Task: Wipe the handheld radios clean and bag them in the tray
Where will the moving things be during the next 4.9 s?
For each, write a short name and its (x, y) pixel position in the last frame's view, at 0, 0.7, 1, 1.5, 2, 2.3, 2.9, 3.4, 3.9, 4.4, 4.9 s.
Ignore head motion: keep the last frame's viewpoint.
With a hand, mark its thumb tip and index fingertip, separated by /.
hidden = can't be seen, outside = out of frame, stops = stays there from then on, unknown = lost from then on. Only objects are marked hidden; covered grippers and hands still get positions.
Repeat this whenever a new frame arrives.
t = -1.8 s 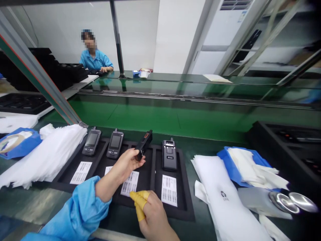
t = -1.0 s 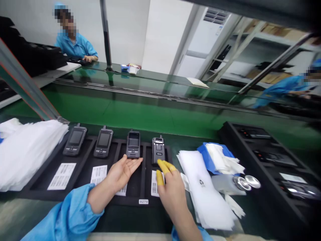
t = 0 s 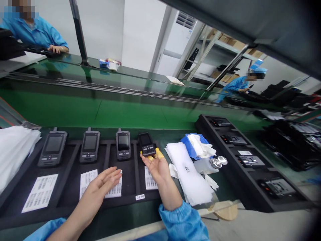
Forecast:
small white wiping cloth: (174, 171) (174, 171) (174, 171) (174, 171) (173, 167) (217, 157) (151, 137) (145, 154) (147, 150) (149, 150) (148, 142)
left hand: (116, 174)/(116, 169) (124, 154)/(123, 153) (127, 154)/(121, 154) (138, 179)/(135, 178) (153, 192)/(155, 180) (155, 185)/(153, 171) (158, 196)/(153, 170) (160, 192)/(152, 171) stops
right hand: (153, 148)/(151, 150) (161, 156)/(161, 148) (181, 162)/(177, 158) (159, 174)/(160, 167) (184, 171)/(178, 170) (230, 166)/(220, 161) (159, 140)/(150, 140) (151, 153)/(147, 153) (153, 150)/(148, 152) (156, 150)/(150, 151) (155, 145)/(149, 147)

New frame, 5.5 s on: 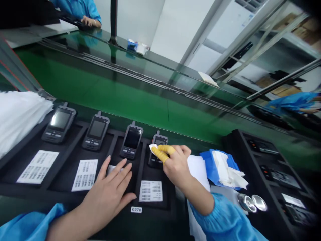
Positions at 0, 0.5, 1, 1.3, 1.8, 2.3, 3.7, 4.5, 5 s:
small white wiping cloth: (153, 147) (128, 137) (124, 136) (126, 137) (128, 127) (128, 154) (99, 130) (87, 123) (92, 122)
left hand: (138, 192)/(135, 176) (132, 193)/(127, 170) (132, 193)/(127, 170) (132, 193)/(127, 170) (133, 191)/(127, 169) (132, 190)/(127, 170) (83, 178)/(87, 160) (88, 181)/(90, 163) (88, 180)/(91, 163)
right hand: (162, 154)/(151, 152) (135, 144)/(129, 143) (132, 142)/(127, 143) (133, 144)/(129, 143) (135, 135)/(131, 134) (137, 156)/(132, 158) (114, 136)/(107, 136) (98, 131)/(95, 133) (104, 128)/(102, 131)

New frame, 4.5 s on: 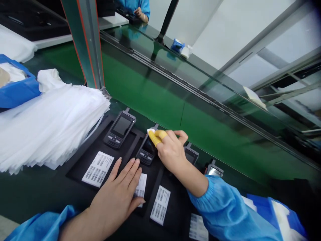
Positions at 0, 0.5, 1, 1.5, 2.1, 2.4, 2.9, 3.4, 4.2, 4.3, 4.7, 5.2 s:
small white wiping cloth: (151, 131) (153, 130) (144, 162) (147, 150) (146, 152) (156, 139) (139, 133) (113, 135) (126, 118) (131, 122) (120, 122) (111, 138)
left hand: (146, 195)/(142, 172) (147, 196)/(142, 172) (147, 195)/(144, 172) (145, 195)/(142, 172) (144, 194)/(141, 172) (144, 195)/(142, 172) (121, 183)/(125, 164) (113, 174)/(114, 157) (113, 173)/(114, 156) (112, 174)/(114, 156) (113, 173)/(114, 157) (90, 164)/(100, 155)
right hand: (157, 140)/(151, 140) (162, 138)/(157, 140) (154, 166)/(147, 163) (153, 162)/(147, 161) (155, 159)/(146, 157) (166, 152)/(154, 147) (151, 144)/(138, 140) (120, 140)/(114, 137) (136, 125)/(132, 131) (138, 131)/(131, 134) (128, 132)/(119, 130) (115, 150)/(113, 150)

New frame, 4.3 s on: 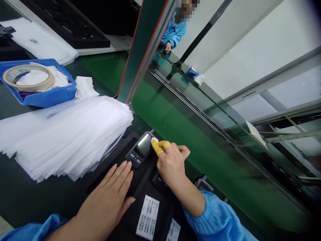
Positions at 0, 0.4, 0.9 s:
small white wiping cloth: (154, 141) (147, 139) (134, 154)
left hand: (134, 195)/(134, 174) (133, 194)/(134, 174) (120, 183)/(131, 174)
right hand: (161, 152)/(153, 152) (154, 152)/(144, 147) (138, 168)/(134, 167)

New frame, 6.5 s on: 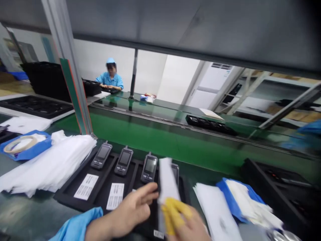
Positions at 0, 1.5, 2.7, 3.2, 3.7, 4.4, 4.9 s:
black handheld radio: (175, 174) (175, 176) (148, 177) (149, 179) (148, 172) (152, 174) (168, 170)
white bag with recycling logo: hidden (123, 220) (131, 218) (132, 216) (133, 210) (141, 201) (148, 192)
left hand: (150, 204)/(158, 189) (133, 198)/(128, 205) (138, 196)/(136, 199) (137, 188)/(142, 186) (134, 184)/(142, 174) (141, 171)/(148, 165) (152, 164)/(157, 161)

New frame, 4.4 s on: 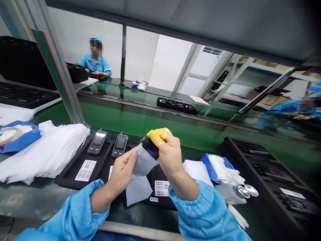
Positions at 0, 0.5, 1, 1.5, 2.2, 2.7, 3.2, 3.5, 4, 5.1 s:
black handheld radio: (149, 151) (161, 145) (154, 146) (177, 142) (201, 151) hidden hidden hidden hidden hidden
white bag with recycling logo: (140, 175) (146, 167) (149, 172) (172, 162) (196, 163) (193, 174) (167, 169) stops
white bag with recycling logo: (197, 172) (197, 172) (197, 172) (197, 172) (197, 172) (197, 172) (197, 172) (214, 184) (201, 164) (105, 152)
left hand: (138, 151)/(144, 147) (148, 144)/(152, 143) (142, 142)/(148, 146) (161, 139)/(166, 136) (185, 136)/(188, 138) (181, 143)/(180, 150) unknown
right hand: (150, 134)/(150, 136) (167, 127)/(165, 129) (167, 144)/(160, 137) (191, 149)/(186, 147) (215, 154)/(219, 152) (214, 153)/(208, 155) (183, 151)/(180, 148) (205, 176)/(203, 175) (201, 164)/(200, 162) (130, 150)/(129, 145)

